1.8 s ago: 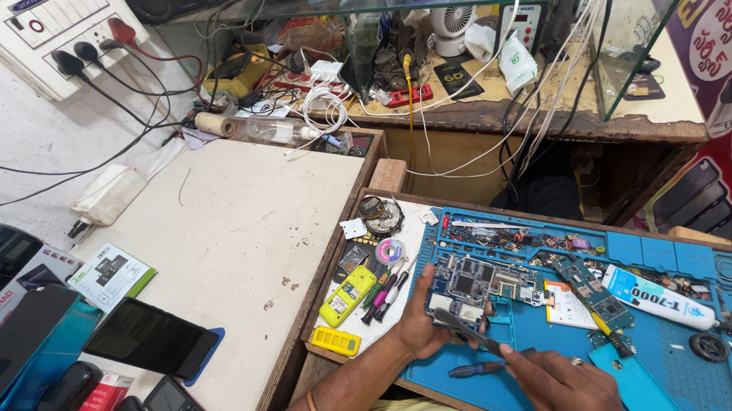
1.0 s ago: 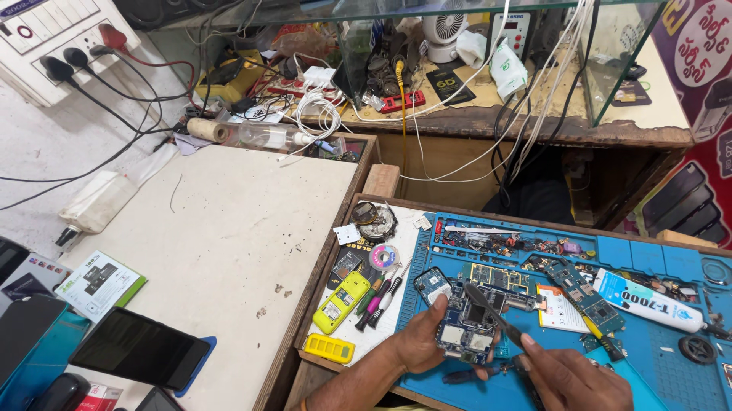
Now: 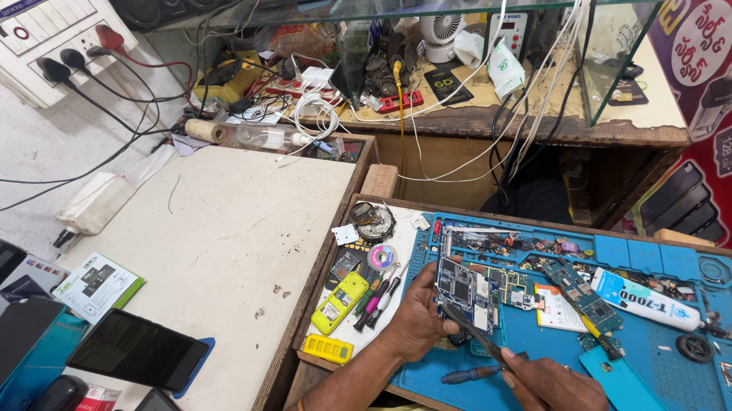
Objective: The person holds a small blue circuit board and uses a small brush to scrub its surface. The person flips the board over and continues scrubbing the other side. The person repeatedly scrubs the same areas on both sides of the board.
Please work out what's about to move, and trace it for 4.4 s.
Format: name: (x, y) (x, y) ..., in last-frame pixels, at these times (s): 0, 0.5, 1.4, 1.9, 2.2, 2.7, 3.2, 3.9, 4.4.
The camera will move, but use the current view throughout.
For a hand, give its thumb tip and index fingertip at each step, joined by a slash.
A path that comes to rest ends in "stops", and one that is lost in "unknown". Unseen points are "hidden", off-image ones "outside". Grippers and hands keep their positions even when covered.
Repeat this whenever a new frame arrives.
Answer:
small blue circuit board: (467, 296) (478, 328) (461, 331) (445, 318) (435, 302) (461, 306) (510, 320) (510, 324) (504, 316)
dark-headed toothbrush: (486, 342) (520, 318) (521, 317) (536, 313) (511, 320) (526, 312) (516, 281) (518, 273) (511, 266)
left hand: (456, 328)/(460, 261) (458, 351)/(490, 305) (430, 332)/(486, 306) (410, 288)/(484, 309) (398, 269)/(471, 293) (427, 309)/(474, 277) (479, 341)/(489, 299) (481, 324)/(484, 315) (479, 319)/(480, 307)
right hand: (508, 375)/(507, 342) (533, 349)/(539, 327) (535, 350)/(541, 330) (551, 346)/(557, 323) (524, 354)/(531, 325) (518, 365)/(523, 342) (528, 360)/(534, 343) (537, 354)/(534, 347) (534, 342)/(533, 337)

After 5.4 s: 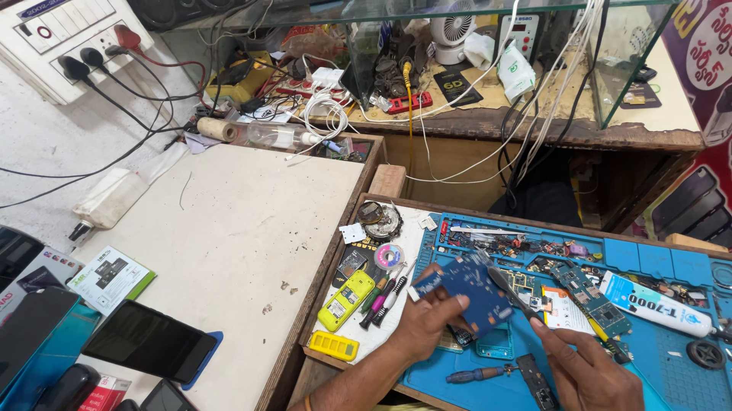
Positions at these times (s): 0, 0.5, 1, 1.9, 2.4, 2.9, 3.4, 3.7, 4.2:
small blue circuit board: (474, 292) (463, 282) (492, 312) (458, 276) (454, 274) (455, 276) (457, 272) (474, 283) (472, 280)
dark-headed toothbrush: (525, 309) (525, 309) (531, 308) (527, 342) (542, 349) (557, 356) (536, 327) (527, 321) (525, 319)
left hand: (462, 301)/(461, 281) (453, 286)/(460, 286) (478, 318)/(473, 298) (444, 275)/(444, 262) (439, 275)/(440, 262) (439, 273)/(440, 263) (443, 268)/(446, 260) (456, 283)/(457, 270) (455, 281)/(455, 269)
right hand: (546, 355)/(534, 323) (546, 360)/(534, 323) (547, 352)/(542, 326) (568, 369)/(578, 346) unknown

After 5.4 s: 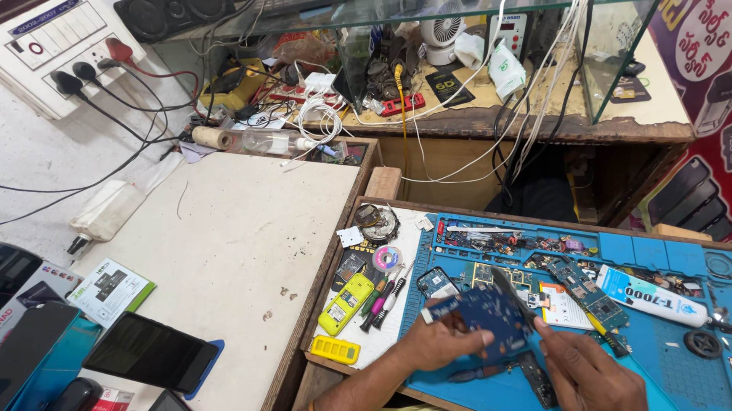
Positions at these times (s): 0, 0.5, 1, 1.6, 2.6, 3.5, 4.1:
small blue circuit board: (492, 322) (461, 285) (468, 298) (489, 317) (447, 275) (484, 305) (479, 303)
left hand: (483, 335)/(487, 323) (455, 294)/(460, 286) (461, 301)/(468, 295) (473, 313)/(481, 314) (439, 271)/(450, 269) (472, 305)/(481, 304) (468, 301)/(478, 301)
right hand: (543, 355)/(541, 327) (539, 362)/(535, 328) (539, 360)/(535, 326) (542, 353)/(542, 325) (536, 364)/(528, 328) (561, 344)/(561, 321) (558, 346)/(559, 324)

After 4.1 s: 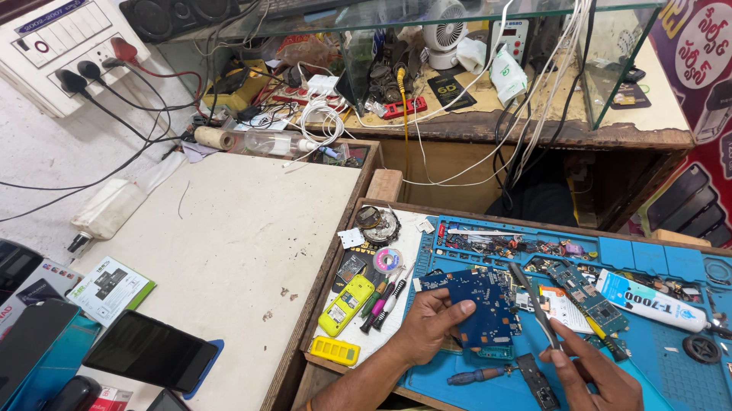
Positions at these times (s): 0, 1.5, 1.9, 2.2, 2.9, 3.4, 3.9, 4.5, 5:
small blue circuit board: (480, 306) (487, 317) (471, 294) (474, 302) (483, 310) (478, 304) (477, 303) (464, 289) (475, 303)
dark-headed toothbrush: (541, 314) (525, 319) (524, 319) (523, 317) (526, 316) (531, 315) (535, 314) (523, 330) (533, 315)
left hand: (470, 304)/(479, 304) (480, 328)/(480, 300) (466, 305)/(465, 281) (470, 311)/(471, 287) (475, 318)/(480, 306) (469, 312)/(473, 304) (469, 312)/(473, 294) (455, 293)/(463, 284) (464, 303)/(473, 296)
right hand: (560, 351)/(560, 329) (540, 362)/(538, 331) (540, 362)/(535, 329) (537, 360)/(534, 328) (539, 358)/(537, 324) (544, 351)/(546, 325) (551, 350)/(552, 324) (542, 357)/(541, 335) (553, 354)/(554, 329)

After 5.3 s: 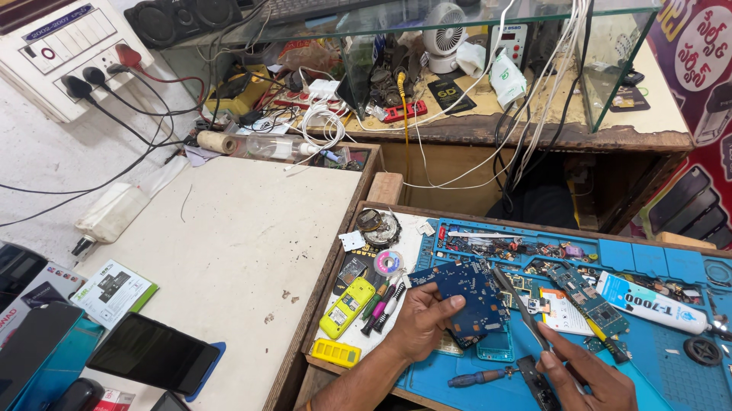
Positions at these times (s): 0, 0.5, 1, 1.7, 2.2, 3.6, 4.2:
small blue circuit board: (469, 299) (464, 295) (448, 278) (449, 278) (466, 295) (475, 305) (454, 280)
dark-headed toothbrush: (528, 319) (526, 319) (523, 324) (524, 324) (527, 323) (521, 316) (512, 324)
left hand: (459, 300)/(467, 293) (455, 296)/(462, 289) (439, 278)/(447, 272) (442, 279)/(451, 273) (456, 294)/(466, 288) (471, 313)/(472, 297) (449, 289)/(455, 282)
right hand: (546, 354)/(549, 331) (544, 355)/(546, 334) (541, 358)/(542, 337) (541, 358)/(544, 336) (543, 357)/(546, 334) (539, 363)/(530, 328) (527, 360)/(525, 328)

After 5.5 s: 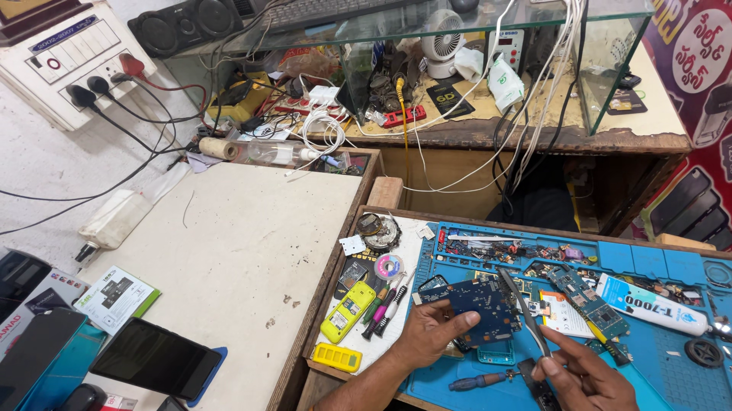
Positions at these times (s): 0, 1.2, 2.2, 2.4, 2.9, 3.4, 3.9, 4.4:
small blue circuit board: (483, 309) (475, 306) (466, 305) (465, 301) (465, 303) (442, 295) (439, 296) (454, 315)
dark-headed toothbrush: (531, 322) (530, 326) (467, 379) (456, 389) (452, 393) (526, 308) (518, 323) (514, 325)
left hand: (472, 318)/(478, 312) (463, 307)/(472, 301) (459, 305)/(465, 297) (456, 303)/(462, 295) (455, 303)/(462, 295) (435, 281)/(444, 282) (434, 279)/(445, 281) (454, 298)/(469, 295)
right hand: (553, 363)/(552, 337) (545, 360)/(549, 336) (499, 387)/(489, 367) (502, 390)/(492, 368) (509, 386)/(499, 360) (548, 349)/(547, 319) (534, 356)/(538, 330) (526, 360)/(531, 331)

